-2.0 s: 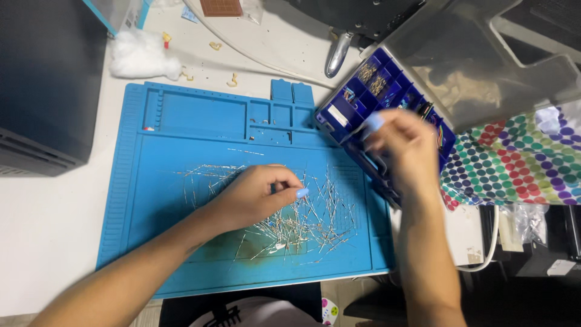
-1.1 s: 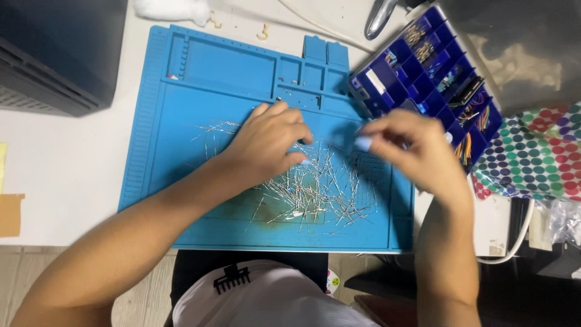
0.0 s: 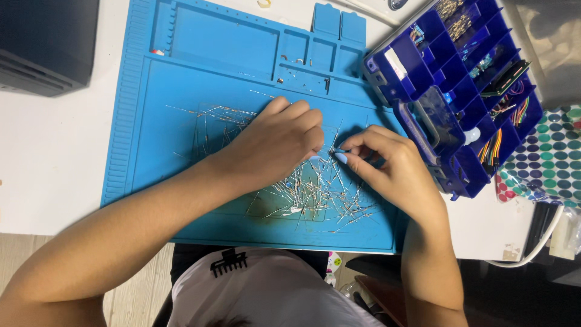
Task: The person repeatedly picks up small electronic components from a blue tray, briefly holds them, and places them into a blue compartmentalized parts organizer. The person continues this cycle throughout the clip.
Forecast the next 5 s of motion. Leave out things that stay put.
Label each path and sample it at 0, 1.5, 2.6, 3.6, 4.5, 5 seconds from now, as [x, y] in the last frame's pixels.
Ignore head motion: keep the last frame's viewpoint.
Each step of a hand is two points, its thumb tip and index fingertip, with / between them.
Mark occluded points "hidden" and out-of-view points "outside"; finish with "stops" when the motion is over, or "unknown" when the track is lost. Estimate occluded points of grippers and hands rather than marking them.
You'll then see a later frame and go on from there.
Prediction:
small wire-lead component: [330, 152] [345, 138] [486, 13] hidden hidden hidden
small wire-lead component: hidden hidden [345, 139] [354, 146] [484, 21] hidden
left hand: [313, 148]/[305, 151] [321, 134]/[331, 141] [330, 141]/[341, 134] [341, 157]/[344, 163] [300, 117]/[310, 116] [304, 161]/[304, 132]
right hand: [344, 158]/[344, 150] [365, 135]/[362, 131] [497, 8]/[494, 6] [364, 133]/[359, 138] [499, 12]/[490, 14] [361, 170]/[364, 147]

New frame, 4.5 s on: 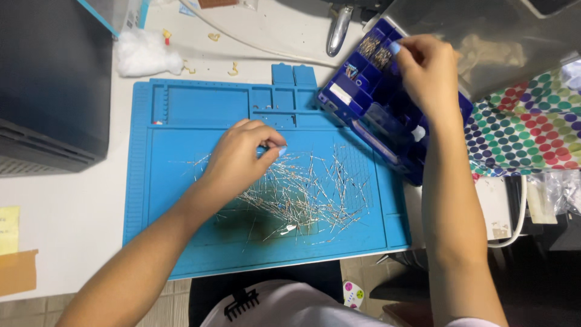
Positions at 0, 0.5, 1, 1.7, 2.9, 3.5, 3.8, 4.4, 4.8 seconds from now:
small bunch of wire-lead components: hidden hidden [298, 176] [313, 165] [312, 155] [313, 150] [315, 154] [318, 154] [319, 153]
left hand: [276, 150]/[283, 147] [287, 184]/[282, 161] [284, 176]/[279, 170] [298, 168]/[292, 168] [296, 158]/[296, 163] [292, 153]/[297, 160] [297, 160]/[301, 166] [295, 159]/[303, 166] [297, 164]/[302, 169]
right hand: [398, 47]/[394, 49] [334, 181]/[332, 162] [323, 177]/[324, 171] [324, 175]/[316, 158] [323, 151]/[320, 151] [325, 156]/[323, 147] [330, 148]/[326, 148] [336, 146]/[331, 147] [340, 143]/[335, 145]

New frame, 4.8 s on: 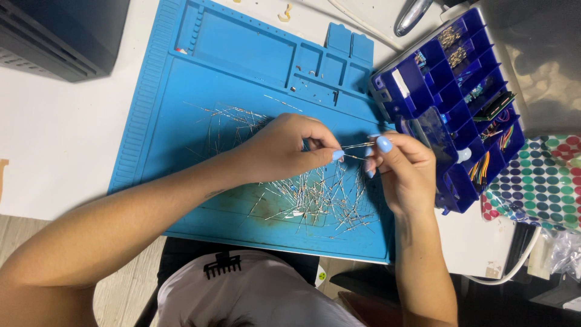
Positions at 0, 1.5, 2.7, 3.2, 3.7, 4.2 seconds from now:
small bunch of wire-lead components: [359, 146] [355, 159] hidden hidden hidden hidden
left hand: [333, 153]/[336, 160] [340, 165]/[345, 171] [313, 177]/[321, 141] [321, 164]/[330, 138] [304, 213]/[320, 180] [317, 221]/[329, 188]
right hand: [383, 141]/[376, 142] [367, 153]/[366, 151] [420, 113]/[421, 99] [315, 237]/[329, 192] [313, 244]/[326, 199] [334, 240]/[340, 201]

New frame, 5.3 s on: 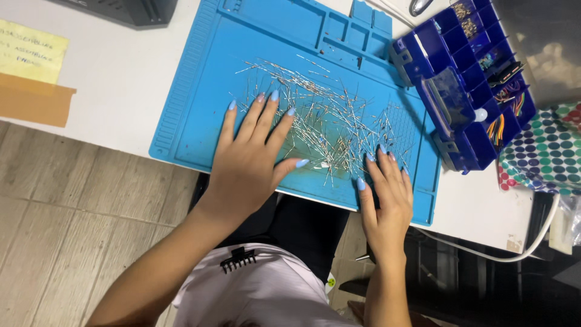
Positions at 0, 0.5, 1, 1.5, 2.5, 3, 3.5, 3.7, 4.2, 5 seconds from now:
left hand: [305, 160]/[291, 116] [331, 137]/[329, 93] [340, 154]/[345, 113] [349, 167]/[357, 124] [346, 186]/[357, 136] [320, 165]/[338, 117] [326, 99]/[323, 113] [330, 150]/[325, 123] [322, 137]/[315, 133] [345, 135]/[351, 135]
right hand: [362, 184]/[367, 160] [363, 184]/[366, 162] [368, 183]/[368, 164] [370, 179]/[369, 159] [384, 173]/[383, 160] [357, 167]/[366, 142] [377, 161]/[373, 149] [367, 149]/[367, 136] [355, 138]/[354, 130] [366, 139]/[366, 140]

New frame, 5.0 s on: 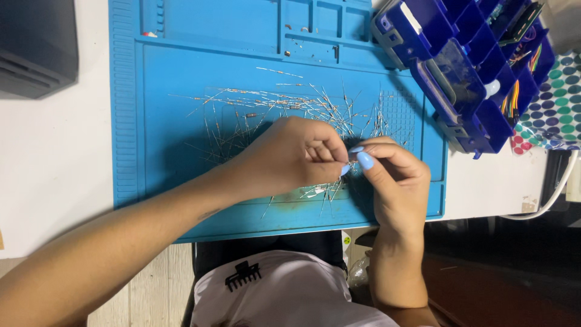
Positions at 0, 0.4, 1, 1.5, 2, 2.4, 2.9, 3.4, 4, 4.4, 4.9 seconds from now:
small bunch of wire-lead components: [352, 163] [362, 160] [368, 157] [363, 154] [357, 159] [363, 152] [357, 156] [356, 166] outside hidden hidden
left hand: [339, 169]/[345, 164] [341, 170]/[350, 163] [341, 173]/[347, 173] [340, 161]/[350, 161] [341, 164]/[346, 165] [338, 152]/[346, 153] [345, 163]/[349, 165] [350, 176]/[348, 172] [341, 165]/[343, 160] [333, 134]/[335, 135] [321, 139]/[339, 119]
right hand: [363, 157]/[363, 157] [375, 154]/[372, 154] [406, 143]/[399, 142] [378, 156]/[380, 154] [370, 153]/[370, 152] [384, 152]/[382, 153] [369, 156]/[369, 156] [361, 164]/[362, 162] outside outside [398, 149]/[396, 119]

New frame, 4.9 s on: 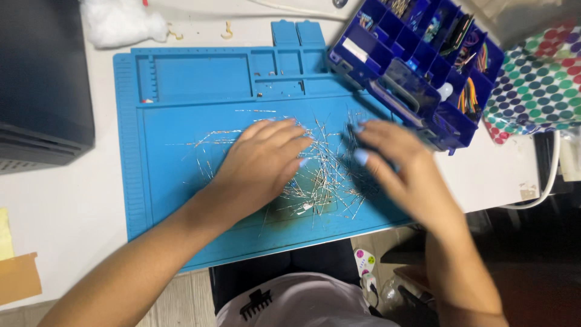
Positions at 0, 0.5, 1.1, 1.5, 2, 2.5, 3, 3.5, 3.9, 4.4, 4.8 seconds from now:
small wire-lead component: hidden hidden hidden hidden hidden hidden [296, 134] [305, 135] [323, 132] [311, 132] [313, 136]
small wire-lead component: hidden hidden hidden hidden hidden hidden hidden hidden [286, 148] [308, 136] [311, 140]
left hand: [299, 162]/[311, 142] [303, 188]/[317, 163] [316, 213]/[331, 165] [285, 151]/[280, 135] [285, 160]/[292, 134] [276, 150]/[270, 141] [271, 139]/[271, 140] [289, 136]/[289, 138] [287, 152]/[287, 146] [293, 143]/[294, 155] [291, 147]/[295, 162]
right hand: [363, 158]/[356, 133] [333, 206]/[330, 172] [364, 177]/[362, 156] [356, 172]/[354, 159] [330, 179]/[329, 162] [330, 166]/[327, 149] [311, 143]/[305, 125] [321, 133]/[317, 129] [339, 120]/[335, 118] [327, 127]/[322, 127] [330, 126]/[326, 125]

